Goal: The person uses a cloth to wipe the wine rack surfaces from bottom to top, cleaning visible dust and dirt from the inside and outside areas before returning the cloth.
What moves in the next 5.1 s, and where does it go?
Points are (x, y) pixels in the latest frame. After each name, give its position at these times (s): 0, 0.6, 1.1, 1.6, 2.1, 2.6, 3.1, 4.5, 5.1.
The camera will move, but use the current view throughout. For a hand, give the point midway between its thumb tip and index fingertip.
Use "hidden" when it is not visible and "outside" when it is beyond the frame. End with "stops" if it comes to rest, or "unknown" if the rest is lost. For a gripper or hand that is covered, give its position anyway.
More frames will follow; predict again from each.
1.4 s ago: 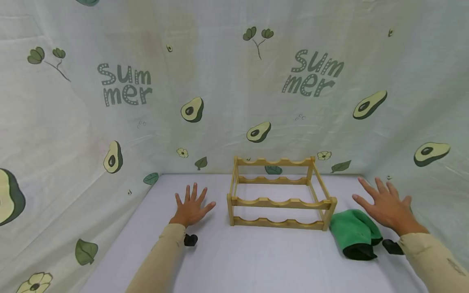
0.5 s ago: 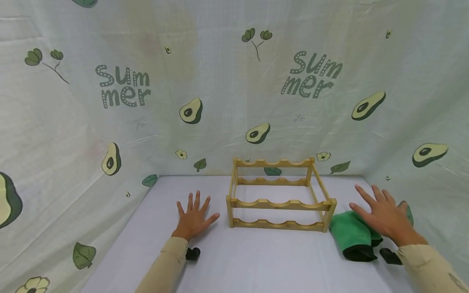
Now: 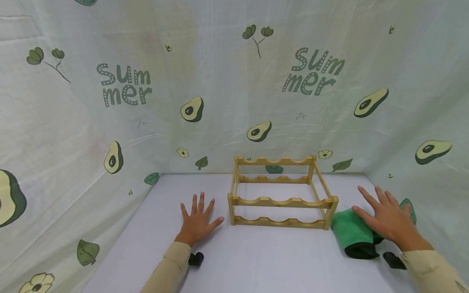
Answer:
right hand: (362, 198) (364, 203) (364, 213) (362, 217) (365, 218) (368, 222) (367, 219) (355, 231) (364, 227)

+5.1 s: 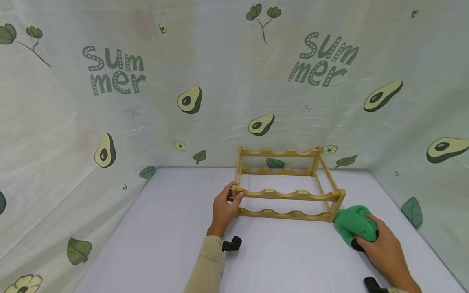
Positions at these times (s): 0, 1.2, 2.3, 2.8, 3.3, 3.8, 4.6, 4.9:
green and black cloth: (355, 226) (361, 225) (361, 225) (359, 226) (359, 227) (353, 228) (320, 225) (310, 225)
right hand: (369, 227) (379, 229) (377, 227) (375, 228) (372, 227) (364, 230) (331, 226) (320, 224)

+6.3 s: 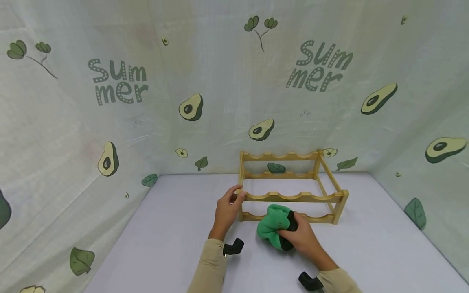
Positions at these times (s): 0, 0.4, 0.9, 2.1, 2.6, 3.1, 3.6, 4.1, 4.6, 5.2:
green and black cloth: (277, 226) (269, 225) (261, 222) (255, 221) (261, 221) (264, 222) (267, 222) (274, 222) (283, 223) (293, 221)
right hand: (282, 225) (274, 224) (265, 223) (260, 219) (267, 220) (271, 222) (274, 222) (281, 221) (290, 222) (302, 220)

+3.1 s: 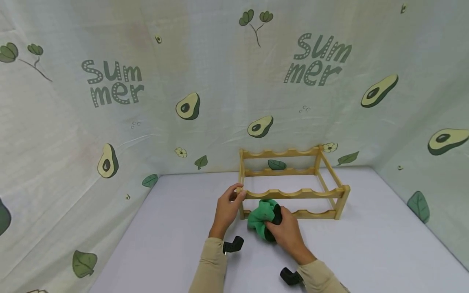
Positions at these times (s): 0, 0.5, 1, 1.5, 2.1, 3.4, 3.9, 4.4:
green and black cloth: (265, 220) (268, 220) (275, 220) (284, 220) (294, 219) (317, 219) (323, 220) (326, 220)
right hand: (271, 220) (275, 219) (282, 219) (291, 219) (303, 217) (327, 217) (335, 218) (338, 218)

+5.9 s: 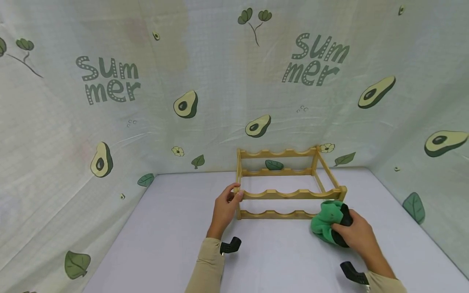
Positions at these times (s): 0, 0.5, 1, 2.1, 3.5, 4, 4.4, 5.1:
green and black cloth: (331, 222) (328, 223) (323, 221) (317, 220) (301, 221) (288, 221) (283, 219) (278, 220)
right hand: (343, 220) (339, 221) (332, 223) (326, 219) (310, 221) (295, 221) (289, 220) (284, 220)

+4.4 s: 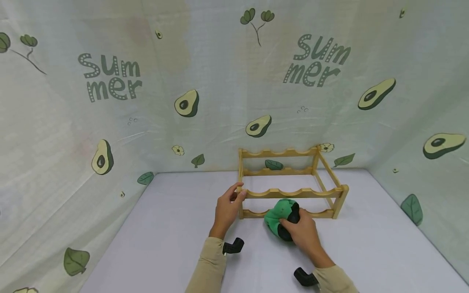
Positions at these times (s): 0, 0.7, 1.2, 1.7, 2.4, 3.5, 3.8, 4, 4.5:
green and black cloth: (282, 219) (278, 219) (271, 220) (266, 220) (254, 219) (265, 218) (269, 220) (271, 219) (286, 219)
right hand: (289, 219) (283, 220) (276, 219) (270, 219) (258, 218) (271, 217) (275, 218) (278, 218) (292, 216)

